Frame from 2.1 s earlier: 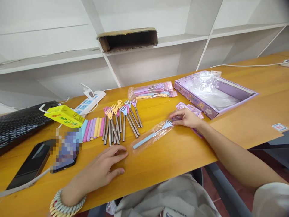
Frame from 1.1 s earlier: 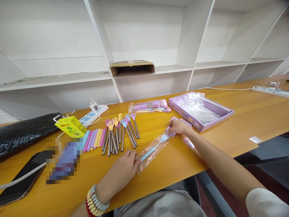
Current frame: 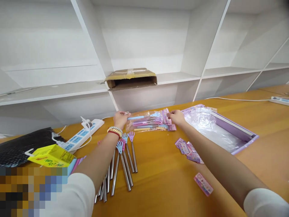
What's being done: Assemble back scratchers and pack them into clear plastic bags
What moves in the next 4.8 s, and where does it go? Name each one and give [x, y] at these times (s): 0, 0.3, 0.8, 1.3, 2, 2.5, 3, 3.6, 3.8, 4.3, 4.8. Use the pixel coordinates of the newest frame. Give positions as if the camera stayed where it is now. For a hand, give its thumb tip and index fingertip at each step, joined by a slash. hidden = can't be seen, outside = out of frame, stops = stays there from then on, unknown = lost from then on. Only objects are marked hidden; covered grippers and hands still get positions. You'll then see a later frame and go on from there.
bagged blue back scratcher: [148, 117] [148, 116] [151, 119] [156, 119] [150, 125] stops
clear plastic bag: hidden hidden hidden hidden hidden hidden hidden hidden [206, 130] [190, 149] [148, 178]
left hand: [130, 114]/[126, 114] [135, 115]/[133, 114] [141, 119]/[143, 119] [149, 125]/[148, 122] [134, 168]/[134, 159] [127, 168]/[126, 155] [129, 169]/[127, 156] [126, 168]/[127, 157] [126, 169]/[127, 158] [124, 169]/[127, 159] [129, 180]/[134, 178]
right hand: [168, 114]/[169, 118] [165, 112]/[166, 114] [164, 118]/[164, 116] [170, 118]/[167, 117] [175, 143]/[172, 142] [183, 144]/[182, 140] [180, 147]/[181, 143] [183, 140]/[182, 136] [189, 131]/[189, 127] [175, 142]/[170, 136] [141, 196]/[127, 185]

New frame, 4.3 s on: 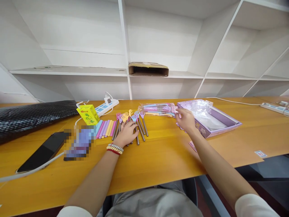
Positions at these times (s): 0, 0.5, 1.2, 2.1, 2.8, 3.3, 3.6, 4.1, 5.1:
clear plastic bag: [189, 113] [160, 126] [157, 123] [158, 127] [155, 129] stops
blue-claw telescopic back scratcher: [140, 128] [140, 128] [140, 128] [140, 128] [140, 127] [154, 124] [155, 128] [152, 129] [148, 135]
left hand: [138, 130]/[139, 126] [143, 135]/[145, 135] [148, 134]/[147, 135] [141, 131]/[140, 130] [138, 129]/[136, 132] [145, 130]/[148, 130] [147, 132]/[147, 127] [144, 131]/[146, 127] [150, 136]/[150, 136]
right hand: [177, 115]/[174, 112] [151, 142]/[144, 133] [154, 139]/[151, 126] [159, 137]/[157, 125] [158, 129]/[158, 128] [161, 126]/[164, 114] [162, 124]/[164, 123] [158, 128]/[164, 133] [154, 138]/[153, 134]

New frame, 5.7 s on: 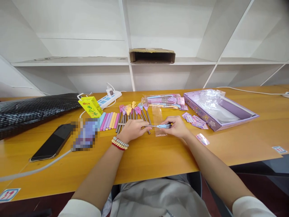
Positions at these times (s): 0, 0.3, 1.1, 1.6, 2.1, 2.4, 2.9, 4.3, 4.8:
blue-claw telescopic back scratcher: [147, 126] [150, 119] [155, 112] [156, 112] [158, 113] [158, 113] [159, 111] [160, 120] [161, 117]
left hand: [150, 128]/[148, 126] [135, 120]/[130, 121] [106, 111]/[104, 117] [104, 110]/[103, 117] [103, 110]/[104, 117] [103, 110]/[103, 118] [113, 111]/[113, 119] [152, 122]/[147, 134] [150, 121]/[147, 126]
right hand: [162, 130]/[162, 127] [173, 122]/[175, 117] [216, 106]/[223, 101] [226, 105]/[232, 105] unknown

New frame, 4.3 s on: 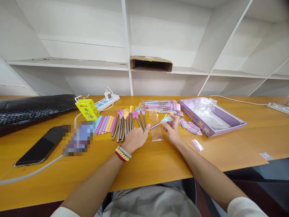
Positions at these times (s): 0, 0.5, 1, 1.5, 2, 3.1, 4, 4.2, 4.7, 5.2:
blue-claw telescopic back scratcher: [157, 125] [158, 122] [158, 123] [161, 126] [159, 137] [123, 114] [154, 124] [160, 120] [165, 118] [165, 117]
left hand: [149, 127]/[144, 139] [147, 126]/[144, 130] [149, 132]/[148, 132] [156, 137]/[153, 136] [152, 126]/[150, 132] [55, 102]/[68, 114] [151, 124]/[149, 124] [137, 120]/[135, 118] [97, 121]/[93, 122] [102, 123]/[98, 124]
right hand: [163, 122]/[170, 118] [170, 115]/[172, 115] [170, 117]/[170, 115] [164, 120]/[159, 122] [156, 131]/[151, 137] [181, 118]/[180, 118] [158, 127]/[156, 127] [164, 123]/[161, 121] [166, 120]/[164, 118] [166, 121]/[164, 119]

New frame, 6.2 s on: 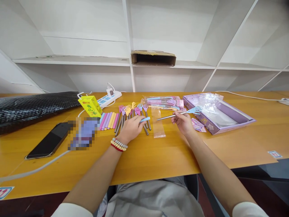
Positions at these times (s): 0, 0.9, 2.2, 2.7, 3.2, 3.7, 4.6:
blue-claw telescopic back scratcher: [178, 115] [170, 118] [166, 118] [162, 119] stops
left hand: [145, 122]/[146, 118] [148, 124]/[148, 120] [148, 125]/[148, 123] [146, 125]/[146, 123] [147, 126]/[145, 127] [145, 125]/[145, 127] [145, 125]/[145, 124]
right hand: [176, 113]/[175, 114] [172, 115]/[168, 117] [178, 109]/[167, 117] [182, 107]/[174, 114] [179, 108]/[174, 113] [175, 110]/[174, 114] [173, 113]/[174, 114]

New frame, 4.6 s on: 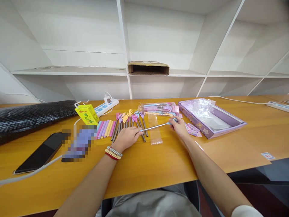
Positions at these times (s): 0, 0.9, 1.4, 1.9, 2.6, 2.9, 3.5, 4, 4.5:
blue-claw telescopic back scratcher: [158, 127] [153, 128] [155, 133] [154, 134] [153, 130] [153, 133] [155, 131] [163, 130] [170, 122]
light blue handle sleeve: [140, 131] [134, 129] [143, 135] [145, 135] [142, 132] [144, 135] [145, 133] [153, 134] [172, 134]
left hand: [142, 132]/[142, 131] [135, 132]/[135, 131] [145, 138]/[135, 139] [148, 139]/[137, 138] [142, 133]/[143, 126] [146, 137]/[145, 140] [146, 136]/[143, 137] [153, 139]/[151, 139] [155, 150]/[155, 143]
right hand: [169, 119]/[170, 120] [166, 128]/[165, 127] [160, 132]/[160, 134] [159, 132]/[159, 134] [159, 130]/[159, 127] [158, 133]/[158, 132] [160, 130]/[159, 126] [156, 136]/[153, 133] [165, 121]/[168, 126]

